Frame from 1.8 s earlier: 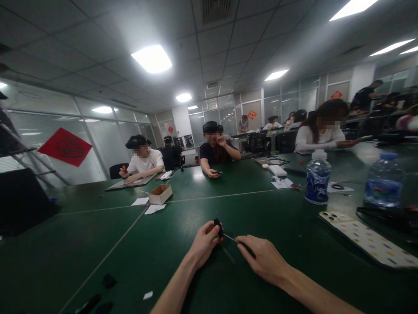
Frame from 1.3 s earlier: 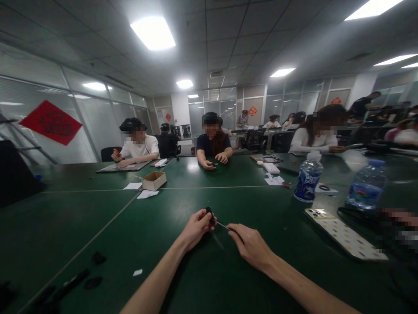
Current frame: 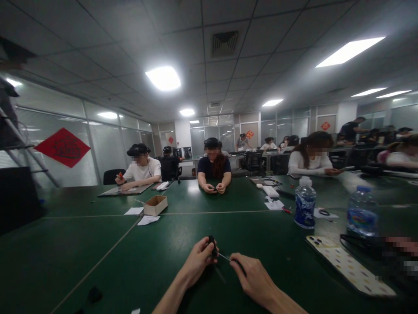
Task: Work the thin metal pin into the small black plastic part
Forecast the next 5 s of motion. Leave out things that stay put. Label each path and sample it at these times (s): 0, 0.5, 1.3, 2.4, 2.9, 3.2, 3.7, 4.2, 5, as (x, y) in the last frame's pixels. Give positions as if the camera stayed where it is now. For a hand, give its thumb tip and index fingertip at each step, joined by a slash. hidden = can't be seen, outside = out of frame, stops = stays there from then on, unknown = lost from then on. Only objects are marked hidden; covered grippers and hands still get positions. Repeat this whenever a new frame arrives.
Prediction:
thin metal pin tool with black handle: (233, 262) (232, 261) (232, 261) (234, 258) (234, 260) (234, 260) (237, 253) (233, 261) (233, 261)
right hand: (232, 261)/(228, 265) (230, 262)/(227, 265) (231, 263)/(228, 264) (232, 260)/(228, 260) (233, 263)/(229, 264) (233, 262)/(229, 262) (235, 255)/(231, 254) (233, 262)/(229, 264) (232, 262)/(229, 265)

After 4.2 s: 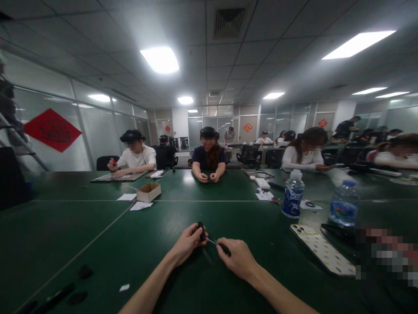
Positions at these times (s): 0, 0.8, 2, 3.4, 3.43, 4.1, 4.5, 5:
thin metal pin tool with black handle: (219, 245) (219, 245) (225, 235) (219, 242) (219, 242) (220, 243) (219, 243) (226, 232)
right hand: (219, 246)/(216, 248) (219, 246)/(215, 249) (223, 236)/(220, 237) (218, 244)/(215, 246) (218, 244)/(215, 246) (218, 244)/(215, 246) (218, 244)/(216, 245) (224, 233)/(221, 236)

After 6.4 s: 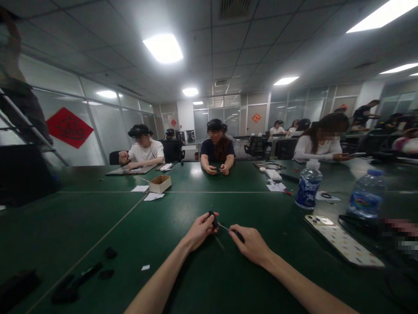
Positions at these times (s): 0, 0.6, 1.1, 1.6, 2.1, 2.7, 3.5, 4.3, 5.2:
small black plastic part: (213, 219) (213, 220) (214, 220) (212, 221) (207, 219) (108, 216) (216, 221) stops
left hand: (214, 215)/(218, 215) (214, 215)/(217, 218) (216, 216)/(217, 220) (215, 216)/(217, 221) (203, 210)/(204, 214) (81, 223)/(104, 217) (219, 216)/(220, 215) (216, 219)/(216, 214) (217, 219)/(218, 213)

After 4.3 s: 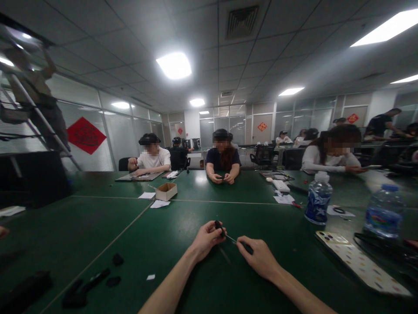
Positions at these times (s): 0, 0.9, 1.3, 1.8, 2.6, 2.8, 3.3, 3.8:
small black plastic part: (220, 229) (221, 229) (221, 230) (220, 229) (222, 232) (220, 230) (225, 236) (219, 229)
left hand: (222, 229)/(222, 224) (223, 230)/(224, 223) (224, 231)/(225, 227) (223, 230)/(224, 227) (224, 232)/(226, 229) (221, 228)/(224, 226) (227, 236)/(229, 232) (222, 228)/(224, 225)

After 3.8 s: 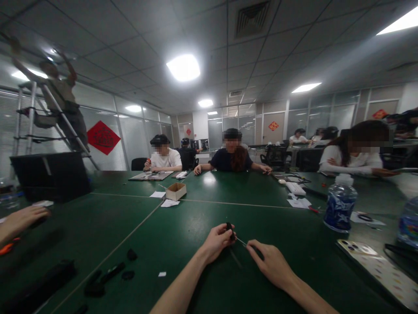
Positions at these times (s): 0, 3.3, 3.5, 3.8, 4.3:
small black plastic part: (230, 231) hidden (189, 240) (228, 238) (228, 237)
thin metal pin tool with black handle: (250, 247) (253, 243) (255, 241) (256, 241) (255, 245)
right hand: (249, 247)/(247, 251) (251, 242)/(248, 243) (253, 242)/(250, 243) (254, 242)/(252, 244) (252, 247)/(249, 245)

